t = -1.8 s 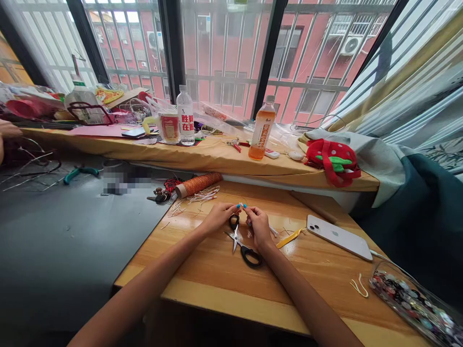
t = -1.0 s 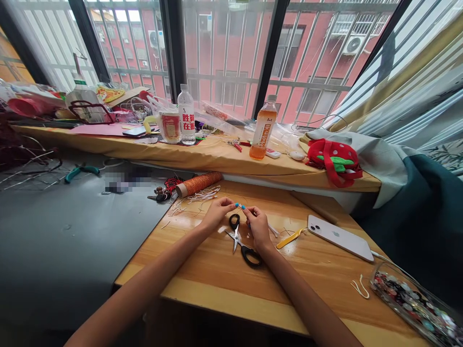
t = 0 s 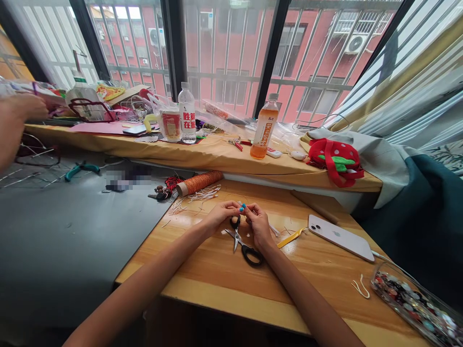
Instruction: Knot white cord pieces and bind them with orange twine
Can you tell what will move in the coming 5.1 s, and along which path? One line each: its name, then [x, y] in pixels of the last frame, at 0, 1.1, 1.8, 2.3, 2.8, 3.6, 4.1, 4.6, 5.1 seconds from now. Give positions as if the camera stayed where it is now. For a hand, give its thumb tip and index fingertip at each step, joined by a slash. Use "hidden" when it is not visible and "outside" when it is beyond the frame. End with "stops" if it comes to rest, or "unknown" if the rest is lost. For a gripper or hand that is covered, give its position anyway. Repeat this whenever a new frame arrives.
left hand: [245, 211]/[241, 212] [243, 210]/[243, 211] [238, 212]/[237, 213] [237, 199]/[242, 209] [240, 207]/[242, 210] [242, 211]/[236, 207] [241, 210]/[244, 211] [239, 215]/[240, 215] [238, 219]/[238, 219]

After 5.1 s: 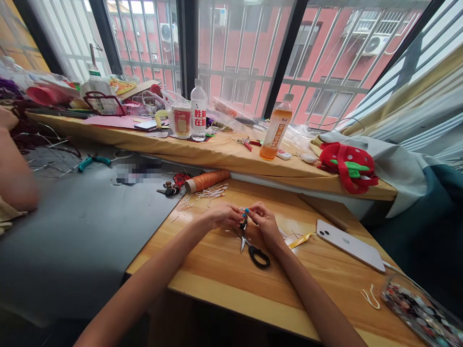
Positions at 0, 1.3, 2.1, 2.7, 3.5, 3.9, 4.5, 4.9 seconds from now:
left hand: [247, 220]/[247, 219] [249, 213]/[251, 212] [250, 212]/[252, 212] [248, 206]/[246, 209] [252, 213]/[254, 213] [240, 200]/[249, 210] [251, 208]/[250, 212] [250, 208]/[248, 209]
right hand: [247, 211]/[247, 214] [253, 206]/[254, 211] stops

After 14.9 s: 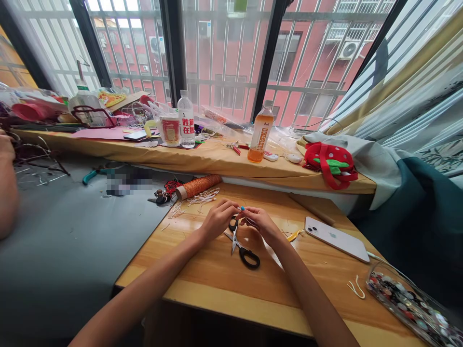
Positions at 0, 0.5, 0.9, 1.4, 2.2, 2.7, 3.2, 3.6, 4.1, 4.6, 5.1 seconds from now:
left hand: [237, 213]/[241, 214] [237, 214]/[242, 218] [238, 211]/[239, 211] [235, 203]/[238, 207] [239, 211]/[239, 213] [242, 211]/[244, 218] [239, 211]/[239, 212] [235, 202]/[239, 212] [237, 211]/[235, 216] [237, 207]/[235, 210] [240, 209]/[235, 211]

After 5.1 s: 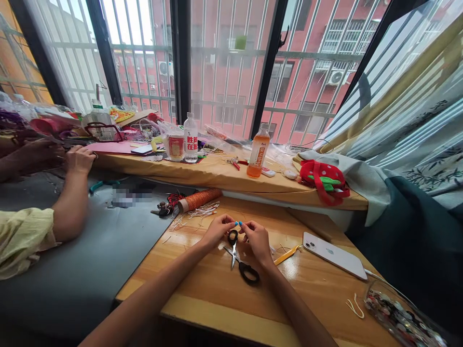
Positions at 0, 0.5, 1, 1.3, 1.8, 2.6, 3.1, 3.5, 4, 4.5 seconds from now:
left hand: [239, 223]/[234, 225] [237, 216]/[233, 239] [240, 222]/[240, 225] [235, 223]/[234, 222] [234, 224]/[236, 222] [234, 225]/[239, 223] [235, 224]/[241, 222] [237, 226]/[244, 225] [233, 228]/[243, 222] [235, 232]/[243, 229]
right hand: [241, 222]/[240, 228] [249, 217]/[247, 222] [245, 218]/[244, 224] [241, 221]/[241, 228] [239, 225]/[239, 232] stops

